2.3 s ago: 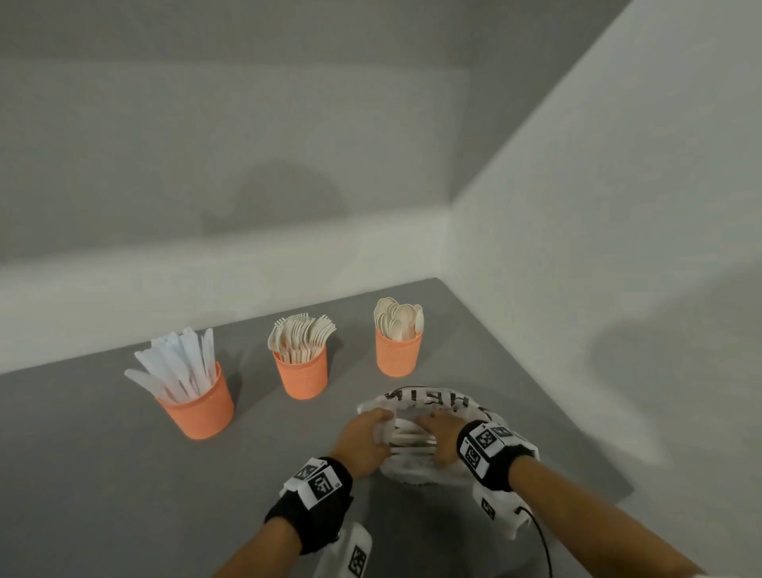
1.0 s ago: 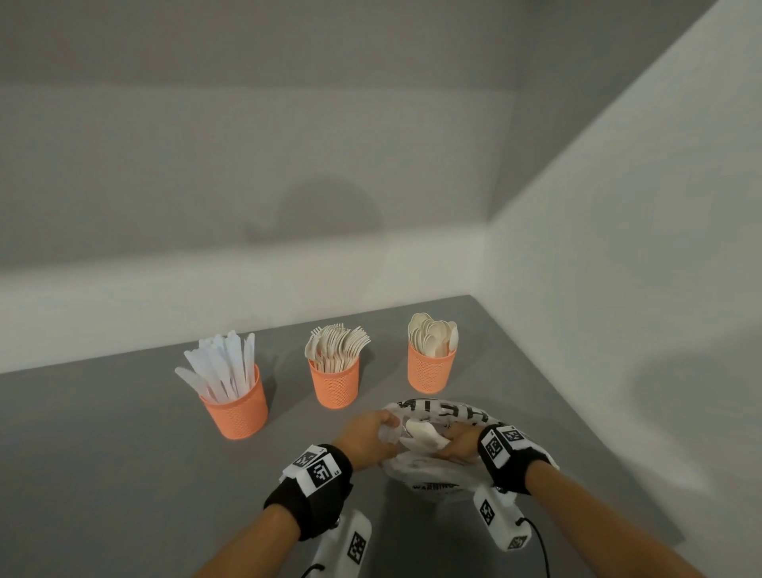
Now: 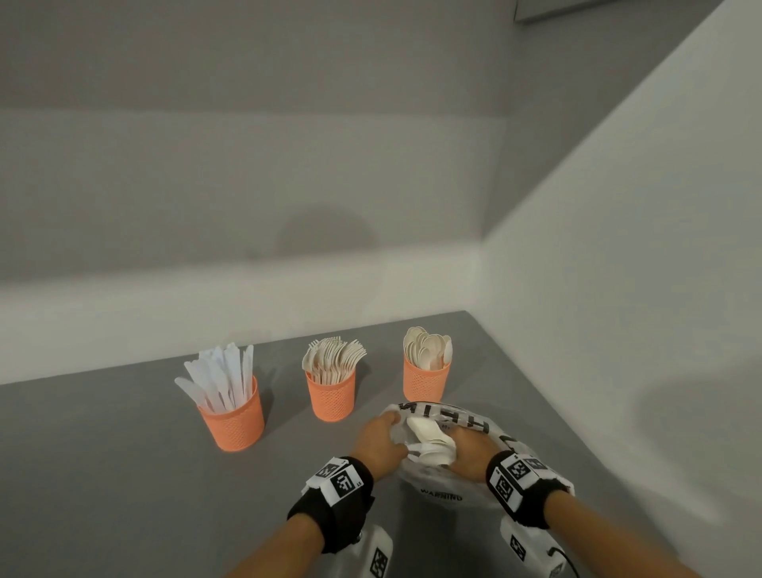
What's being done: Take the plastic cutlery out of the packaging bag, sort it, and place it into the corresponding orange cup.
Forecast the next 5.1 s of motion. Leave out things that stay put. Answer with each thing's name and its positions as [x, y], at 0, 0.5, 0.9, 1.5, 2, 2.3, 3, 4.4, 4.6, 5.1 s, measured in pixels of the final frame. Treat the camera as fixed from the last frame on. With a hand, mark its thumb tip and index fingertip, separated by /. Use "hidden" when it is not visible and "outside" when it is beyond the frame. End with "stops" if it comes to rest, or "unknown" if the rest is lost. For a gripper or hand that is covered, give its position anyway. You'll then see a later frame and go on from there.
translucent plastic bag with black lettering: [448, 456] [454, 456] [468, 455] stops
bunch of white plastic cutlery: [431, 442] [435, 444] [445, 433] [456, 362] [338, 368] [292, 383] [289, 383] [301, 375] [302, 377] [293, 386]
left hand: [401, 445]/[399, 413] [406, 444]/[403, 415] [412, 444]/[411, 419] [386, 405]/[399, 406] [305, 396]/[355, 416] [324, 387]/[313, 382] [273, 358]/[273, 369] [283, 358]/[281, 371] [275, 366]/[283, 379] [285, 349]/[275, 373]
right hand: [424, 457]/[424, 436] [428, 456]/[425, 431] [447, 441]/[441, 436] [430, 340]/[435, 363] [305, 372]/[322, 369] [289, 400]/[280, 397] [270, 389]/[262, 400] [292, 367]/[274, 379] [287, 372]/[274, 383] [282, 395]/[287, 412]

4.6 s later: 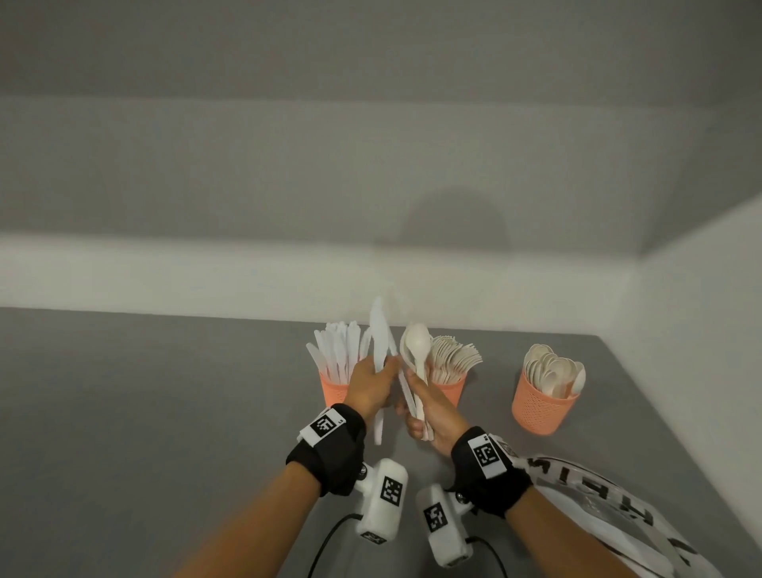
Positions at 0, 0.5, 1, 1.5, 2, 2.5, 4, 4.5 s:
bunch of white plastic cutlery: [417, 372] [413, 380] [417, 381] [420, 376] [431, 372] [434, 375] [473, 382] [487, 399]
few white plastic knives: [380, 355] [377, 361] [375, 348] [385, 351] [328, 290] [342, 345] hidden hidden
white plastic fork: hidden hidden hidden hidden hidden hidden [430, 387] [435, 353]
left hand: [395, 355]/[401, 369] [408, 342]/[396, 363] [398, 319]/[400, 346] [407, 357]/[410, 365] [348, 292]/[347, 311] [358, 331]/[354, 345] [421, 351]/[437, 358] [458, 347]/[458, 350]
right hand: [405, 364]/[389, 370] [401, 386]/[405, 404] [407, 367]/[396, 371] [412, 358]/[392, 366] [430, 357]/[410, 364] [433, 366]/[411, 379] [465, 388]/[452, 392] [487, 387]/[461, 404]

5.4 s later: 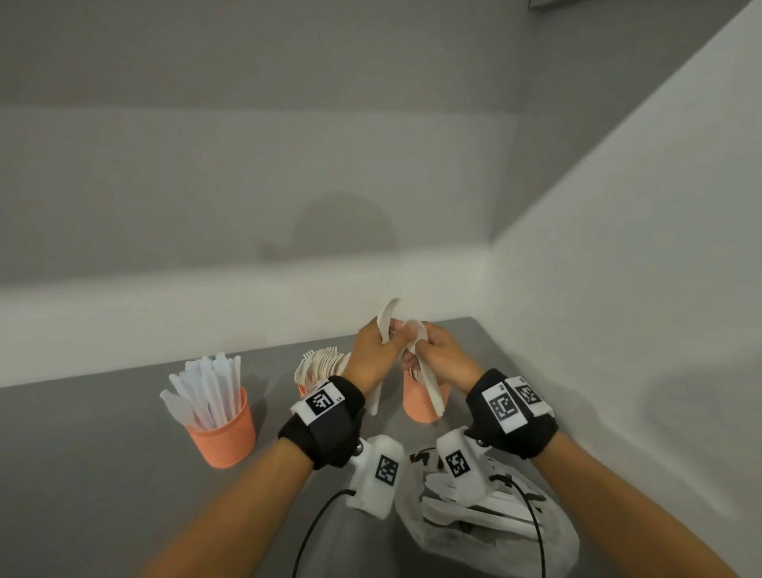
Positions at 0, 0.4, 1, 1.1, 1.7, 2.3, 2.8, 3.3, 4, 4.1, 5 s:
translucent plastic bag with black lettering: [486, 515] [486, 515] [486, 515] [486, 515] [486, 515] [486, 515] [466, 498] [460, 481] [473, 485] [460, 475] [484, 471]
bunch of white plastic cutlery: [426, 369] [454, 340] [443, 357] [444, 360] hidden hidden hidden hidden hidden hidden hidden
white plastic fork: [383, 336] [293, 301] [311, 348] [315, 357] hidden hidden hidden hidden hidden hidden hidden
bunch of white plastic cutlery: [479, 508] [479, 508] [479, 508] [479, 508] [479, 508] [479, 508] [443, 489] [442, 479] [459, 433] [482, 415] [314, 393]
left hand: [407, 319]/[410, 328] [301, 294]/[311, 292] [318, 344]/[314, 350] [316, 353]/[310, 352] [346, 365]/[322, 339] [390, 374]/[397, 372] [421, 492]/[422, 482] [406, 471]/[412, 442] [411, 448]/[414, 426] [412, 450]/[416, 428] [296, 437]/[310, 441]
right hand: [416, 341]/[396, 330] [457, 325]/[448, 320] [444, 361]/[437, 354] [447, 367]/[439, 352] [405, 354]/[424, 335] [411, 346]/[412, 354] [459, 501]/[458, 482] [429, 479]/[448, 456] [441, 443]/[444, 440] [452, 411]/[459, 412] [289, 384]/[301, 401]

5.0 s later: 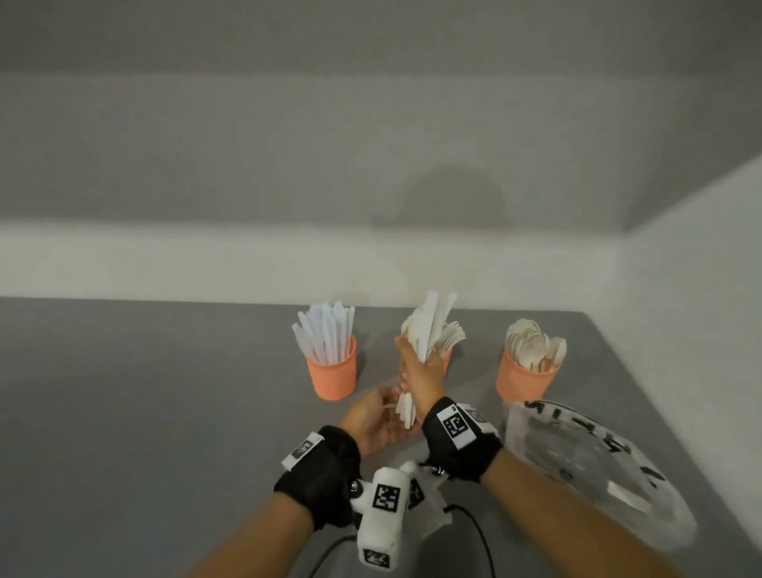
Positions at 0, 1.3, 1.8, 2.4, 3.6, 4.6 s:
bunch of white plastic cutlery: [421, 352] [383, 363] [387, 367] [391, 364] [393, 374] [405, 369]
few white plastic knives: hidden hidden hidden [350, 358] [355, 343] [373, 342]
left hand: [397, 388]/[411, 394] [383, 356]/[372, 365] [379, 346]/[372, 365] [376, 354]/[375, 363] [385, 319]/[384, 340] [382, 353]/[388, 350]
right hand: [395, 340]/[406, 357] [376, 377]/[365, 378] [379, 363]/[370, 385] [380, 357]/[363, 367] [381, 368]/[370, 370] [394, 359]/[385, 362]

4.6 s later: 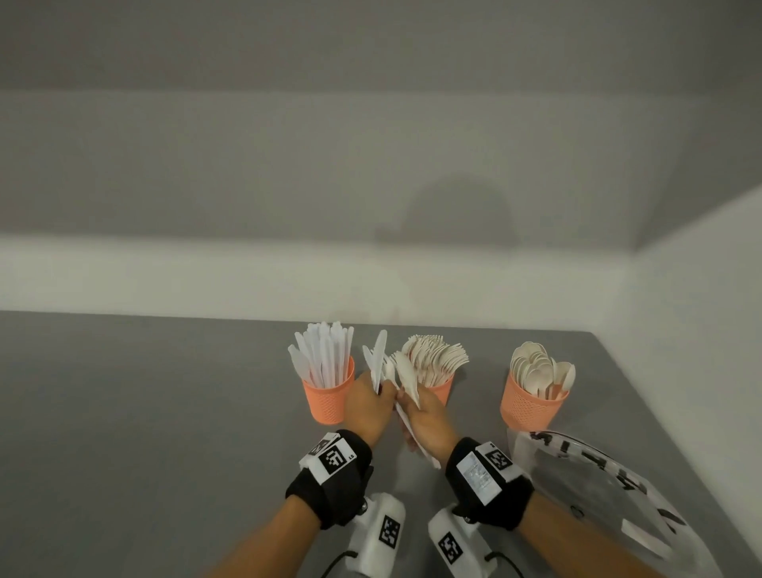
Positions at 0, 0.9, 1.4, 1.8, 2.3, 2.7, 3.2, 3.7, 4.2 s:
bunch of white plastic cutlery: [410, 396] [441, 372] [437, 373] [437, 377] [463, 397] [524, 392] [587, 345] [559, 363] hidden
few white plastic knives: [376, 367] [310, 320] [323, 338] hidden hidden hidden hidden hidden hidden
few white plastic forks: hidden hidden hidden hidden hidden [480, 377] [428, 335] [426, 350] hidden
left hand: [385, 379]/[391, 375] [328, 310]/[330, 338] [333, 334]/[335, 338] [347, 336]/[340, 323] [440, 357]/[447, 391] [470, 347]/[467, 375] [426, 321]/[416, 335] [427, 353]/[422, 352] [466, 347]/[444, 339]
right hand: [398, 385]/[388, 388] [438, 362]/[426, 372] [430, 368]/[421, 379] [433, 367]/[418, 375] [460, 375]/[442, 404] [512, 366]/[496, 387] [576, 354]/[574, 335] [562, 360]/[547, 346] [519, 351]/[520, 331]

